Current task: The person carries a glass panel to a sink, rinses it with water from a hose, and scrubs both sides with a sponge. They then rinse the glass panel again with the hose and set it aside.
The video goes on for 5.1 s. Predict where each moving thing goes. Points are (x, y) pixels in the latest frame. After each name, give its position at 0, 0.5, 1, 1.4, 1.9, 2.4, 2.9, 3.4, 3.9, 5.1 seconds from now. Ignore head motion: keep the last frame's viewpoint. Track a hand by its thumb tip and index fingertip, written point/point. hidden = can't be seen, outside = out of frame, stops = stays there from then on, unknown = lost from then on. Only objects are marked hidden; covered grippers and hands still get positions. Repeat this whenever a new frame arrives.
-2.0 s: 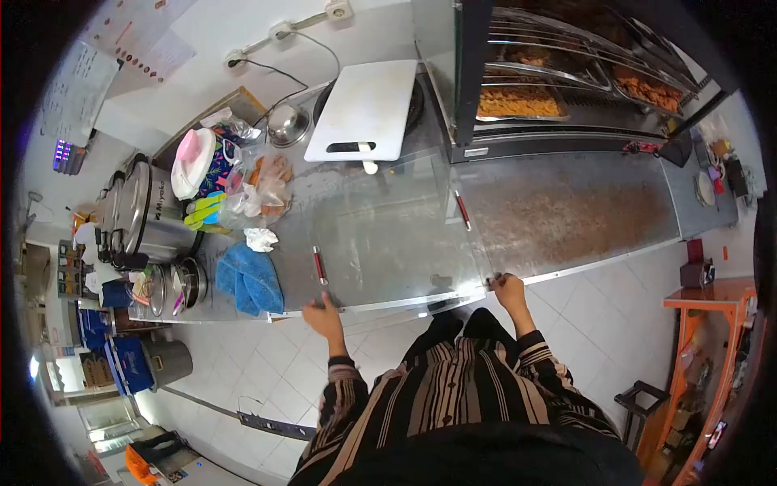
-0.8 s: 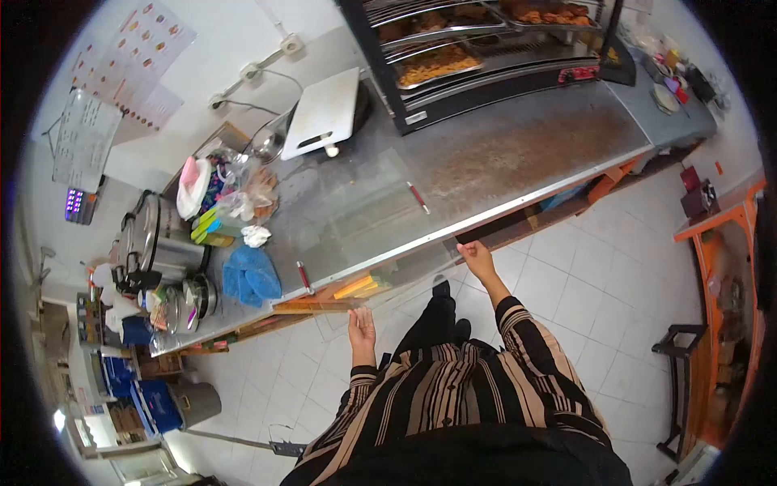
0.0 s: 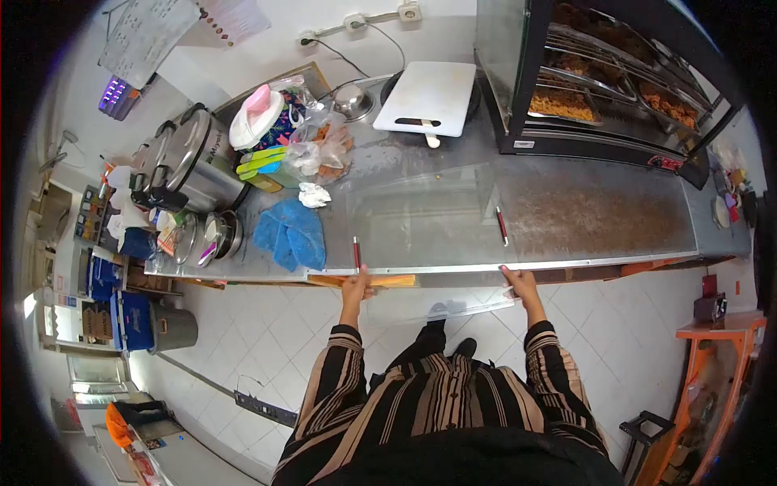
glass panel with red handle: (422, 241) (424, 256) (421, 261) (436, 275) (370, 312) (238, 407) (180, 406) (152, 419) (127, 399) (102, 372)
glass panel with red handle: (432, 238) (433, 255) (430, 261) (445, 274) (377, 308) (238, 402) (179, 402) (151, 415) (126, 396) (102, 371)
left hand: (367, 267)/(368, 281) (361, 266)/(363, 281) (353, 265)/(354, 282) (364, 288)/(367, 305) (333, 359)/(349, 365) (252, 443)/(268, 444) (200, 442)/(212, 443) (176, 453)/(185, 453) (141, 424)/(147, 424) (112, 390)/(116, 391)
right hand: (502, 268)/(510, 279) (508, 275)/(509, 284) (504, 283)/(504, 294) (522, 287)/(525, 291) (467, 295)/(478, 295) (240, 365)/(246, 363) (165, 363)/(169, 359) (135, 381)/(137, 379) (115, 369)/(115, 367) (94, 355)/(95, 355)

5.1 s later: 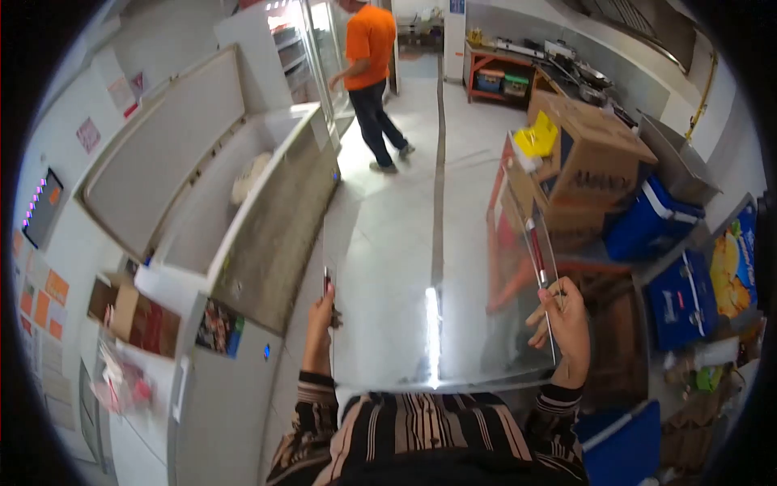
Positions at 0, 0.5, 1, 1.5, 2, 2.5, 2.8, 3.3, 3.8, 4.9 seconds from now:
glass panel with red handle: (425, 273) (405, 125) (448, 81) (451, 58) (464, 41) (452, 33) (447, 28) (436, 25) (422, 23) (415, 18)
glass panel with red handle: (435, 273) (411, 125) (451, 82) (454, 58) (466, 41) (453, 33) (448, 27) (438, 25) (423, 23) (416, 18)
left hand: (332, 285)/(335, 304) (335, 156)/(336, 171) (403, 92)/(400, 101) (418, 65)/(418, 73) (440, 47)/(440, 53) (431, 39)/(432, 44) (428, 33)/(429, 38) (421, 31)/(422, 35) (409, 28)/(410, 32) (403, 21)/(403, 23)
right hand: (545, 286)/(548, 296) (462, 114)/(469, 119) (483, 75)/(486, 78) (482, 54)/(483, 57) (488, 37)/(488, 39) (472, 28)/(474, 30) (465, 24)/(466, 25) (452, 21)/(453, 22) (436, 18)/(437, 19) (428, 16)/(428, 17)

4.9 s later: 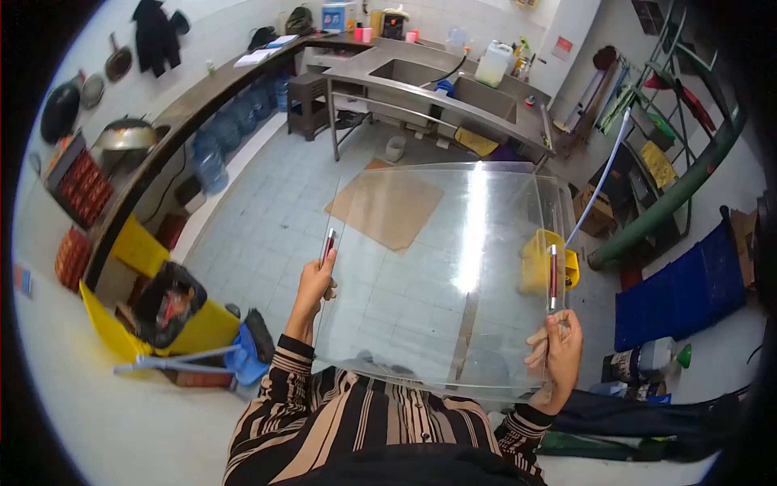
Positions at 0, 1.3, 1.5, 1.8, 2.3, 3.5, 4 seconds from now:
glass panel with red handle: (437, 267) (410, 62) (404, 58) (390, 54) (392, 62) (397, 87) (396, 88)
glass panel with red handle: (447, 267) (414, 63) (406, 59) (393, 56) (393, 63) (398, 88) (397, 89)
left hand: (334, 250)/(331, 273) (367, 54)/(361, 63) (364, 49)/(358, 56) (356, 41)/(350, 47) (378, 42)/(372, 44) (392, 62)/(387, 60) (394, 62)/(390, 61)
right hand: (552, 316)/(552, 323) (450, 75)/(454, 80) (437, 71)/(442, 75) (420, 70)/(424, 75) (409, 89)/(411, 93) (408, 115)/(409, 122) (406, 117)/(404, 125)

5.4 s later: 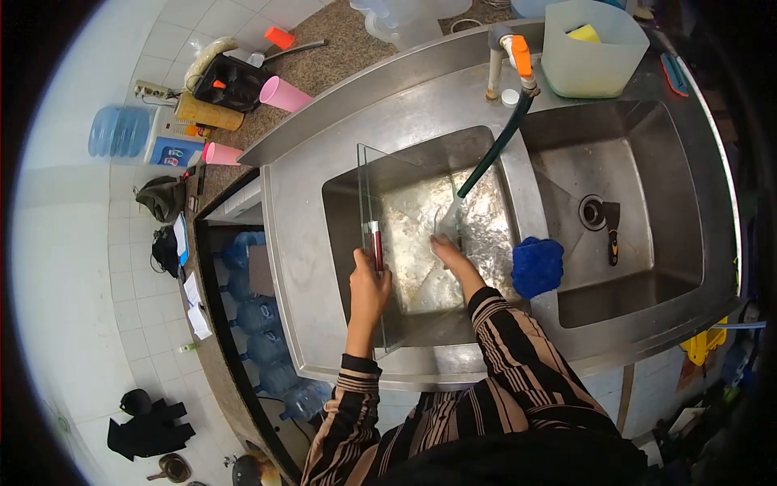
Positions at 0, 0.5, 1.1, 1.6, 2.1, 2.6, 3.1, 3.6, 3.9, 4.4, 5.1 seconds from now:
glass panel with red handle: (410, 243) (416, 249) (408, 245) (399, 249) (401, 252) (398, 263) (416, 259) (434, 262) (440, 253) (407, 251) (379, 257)
glass panel with red handle: (408, 243) (413, 249) (404, 246) (394, 250) (396, 254) (389, 261) (387, 260) (398, 259) (404, 252) (381, 253) (353, 260)
left hand: (385, 268)/(370, 256) (388, 267)/(372, 252) (393, 272)/(374, 244) (365, 264)/(376, 246) (378, 291)/(383, 264) (393, 291)/(389, 258) (389, 287)/(376, 257) (391, 277)/(374, 257) (401, 277)/(395, 265) (380, 284)/(378, 280) (352, 292)/(350, 264)
right hand: (429, 236)/(438, 237) (407, 248)/(411, 245) (367, 243)/(391, 227) (364, 240)/(387, 225) (367, 241)/(389, 226) (381, 246)/(397, 232) (400, 242)/(411, 226) (429, 240)/(438, 227) (433, 236)/(442, 222) (395, 233)/(404, 219) (363, 240)/(377, 228)

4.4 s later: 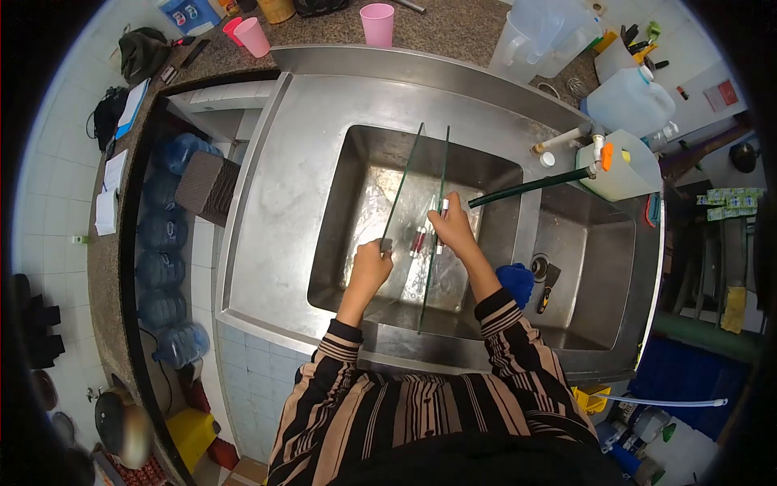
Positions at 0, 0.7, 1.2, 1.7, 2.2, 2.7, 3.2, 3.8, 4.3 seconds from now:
glass panel with red handle: (433, 231) (403, 224) (395, 220) (394, 218) (387, 219) (398, 221) (409, 223) stops
glass panel with red handle: (403, 221) (381, 215) (387, 218) (378, 213) (374, 216) (388, 219) (399, 221) stops
left hand: (388, 250)/(385, 246) (362, 247)/(376, 218) (389, 250)/(375, 236) (375, 242)/(366, 230) (382, 243)/(367, 228) (384, 245)/(377, 236) (390, 241)/(384, 230) (384, 241)/(379, 228) (390, 243)/(386, 232)
right hand: (432, 210)/(443, 203) (399, 201)/(413, 196) (381, 193)/(399, 193) (468, 193)/(470, 192) (452, 186)/(446, 194) (453, 192)/(448, 198) (587, 180)/(587, 166) (588, 146)/(600, 142) (583, 140)/(598, 141)

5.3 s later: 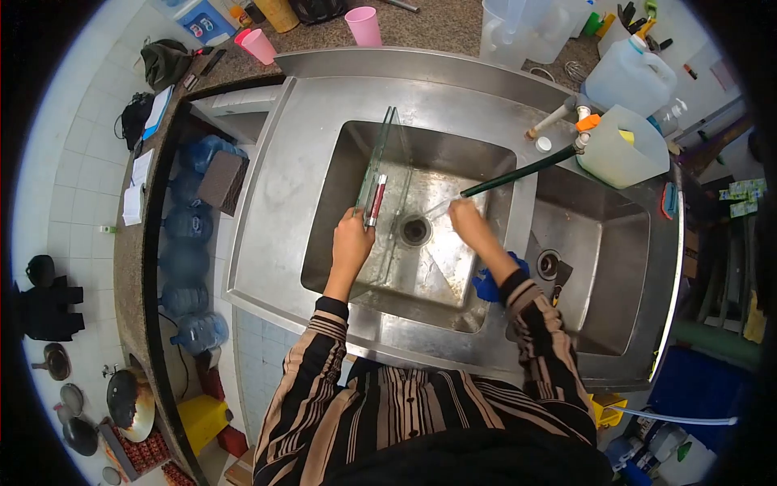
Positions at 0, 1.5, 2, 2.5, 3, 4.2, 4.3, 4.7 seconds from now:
glass panel with red handle: (386, 204) (406, 205) (407, 206) (404, 203) (388, 202) (377, 196) (382, 198) (406, 203)
glass panel with red handle: (375, 202) (393, 201) (394, 200) (389, 199) (372, 198) (362, 193) (366, 191) (387, 198)
dark green hose: (520, 171) (513, 172) (508, 159) (511, 169) (509, 171) (518, 173) stops
left hand: (368, 226)/(364, 210) (395, 230)/(396, 211) (391, 236)/(393, 215) (388, 230)/(390, 212) (364, 223)/(365, 206) (360, 219)/(355, 215) (369, 217)/(362, 217) (390, 222)/(388, 215)
right hand: (448, 211)/(452, 213) (439, 186)/(437, 191) (430, 153)/(429, 160) (437, 181)/(434, 190) (433, 180)/(431, 181) (357, 185)/(378, 183) (364, 185)/(386, 184) (427, 184)/(427, 203)

